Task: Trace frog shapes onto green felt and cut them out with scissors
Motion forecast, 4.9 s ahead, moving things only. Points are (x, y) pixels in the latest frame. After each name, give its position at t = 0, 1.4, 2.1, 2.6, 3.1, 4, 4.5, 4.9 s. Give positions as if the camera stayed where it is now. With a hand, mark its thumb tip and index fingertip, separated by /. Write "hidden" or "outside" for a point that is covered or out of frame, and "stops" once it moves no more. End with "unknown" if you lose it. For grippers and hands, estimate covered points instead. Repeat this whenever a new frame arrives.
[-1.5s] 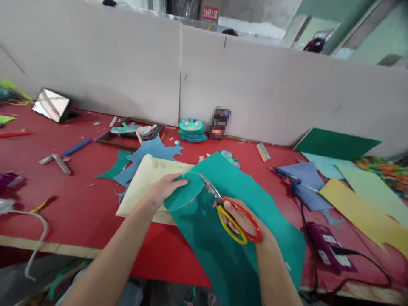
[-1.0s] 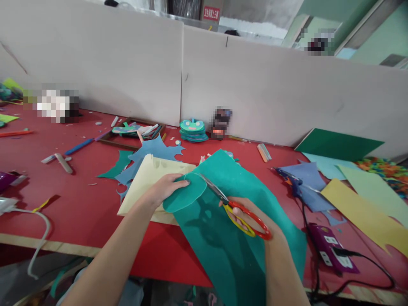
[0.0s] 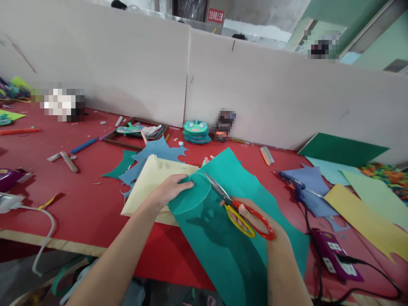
red and yellow scissors: (235, 207) (232, 206) (237, 202) (237, 199) (241, 198) (234, 201) (234, 206) (236, 207)
large green felt sheet: (240, 226) (241, 226) (242, 226) (243, 230) (250, 232) (229, 242) (231, 240) (233, 241)
green felt frog shape: (191, 193) (190, 193) (197, 184) (199, 176) (214, 170) (200, 179) stops
left hand: (196, 183)/(196, 185) (196, 183)/(198, 184) (188, 172)/(195, 179) (203, 200)/(216, 199) (224, 211)/(227, 200) (198, 223)/(206, 222) (218, 205)/(223, 203) (214, 192)/(214, 192)
right hand: (239, 206)/(222, 205) (229, 210)/(222, 205) (238, 202)/(227, 200) (238, 197)/(232, 205) (241, 189)/(232, 193) (231, 189)/(226, 202) (234, 197)/(225, 204) (237, 199)/(225, 207)

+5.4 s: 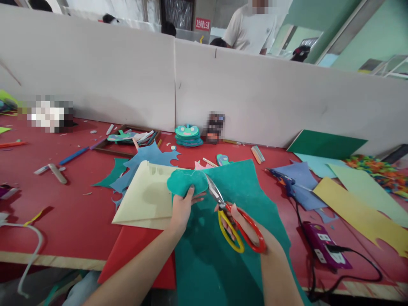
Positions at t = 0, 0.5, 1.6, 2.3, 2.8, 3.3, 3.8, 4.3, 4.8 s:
right hand: (231, 204)/(217, 209) (226, 202)/(215, 204) (220, 204)/(213, 203) (221, 207)/(216, 205) (219, 208)/(216, 205) (221, 206)/(213, 204) (229, 207)/(215, 199) (227, 208)/(214, 200) (223, 207)/(213, 201)

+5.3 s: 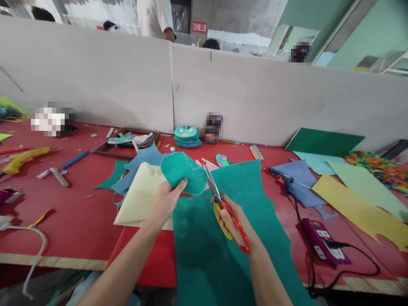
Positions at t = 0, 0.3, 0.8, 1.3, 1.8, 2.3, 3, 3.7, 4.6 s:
red and yellow scissors: (220, 203) (218, 204) (216, 204) (218, 204) (218, 205) (217, 205) (214, 206) (215, 207) (213, 209)
right hand: (219, 208)/(213, 203) (218, 207)/(211, 203) (215, 207)/(209, 203) (223, 208)/(208, 198) (220, 210)/(209, 202) (219, 209)/(210, 204) (211, 210)/(207, 206) (219, 214)/(206, 205) (213, 216)/(207, 209)

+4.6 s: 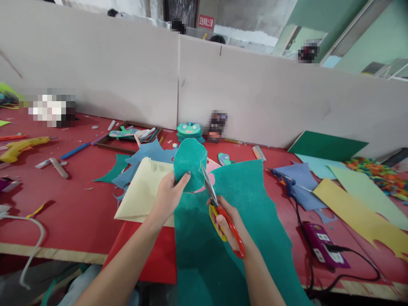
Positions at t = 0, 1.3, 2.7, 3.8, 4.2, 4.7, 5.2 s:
green felt frog shape: (191, 166) (194, 167) (196, 170) (198, 171) (199, 176) (200, 179) (199, 180)
left hand: (189, 172)/(191, 175) (191, 175)/(188, 184) (190, 174)/(189, 182) (195, 179)/(196, 179) (202, 182)/(204, 183) (204, 185)/(205, 186) (206, 186)/(206, 188)
right hand: (217, 215)/(209, 207) (219, 219)/(208, 207) (217, 222)/(206, 207) (221, 215)/(208, 202) (227, 217)/(209, 200) (227, 216)/(209, 199) (222, 215)/(207, 200)

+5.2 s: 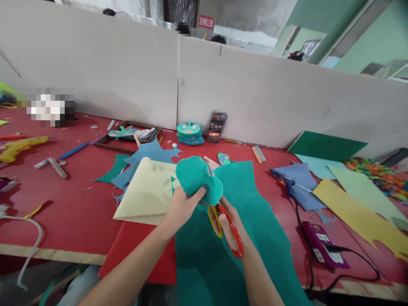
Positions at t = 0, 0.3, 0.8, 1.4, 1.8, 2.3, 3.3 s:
left hand: (206, 186)/(206, 188) (206, 187)/(205, 192) (203, 184)/(205, 185) (197, 181)/(199, 186) (195, 181)/(198, 185) (200, 184)/(200, 190) (195, 180)/(197, 177)

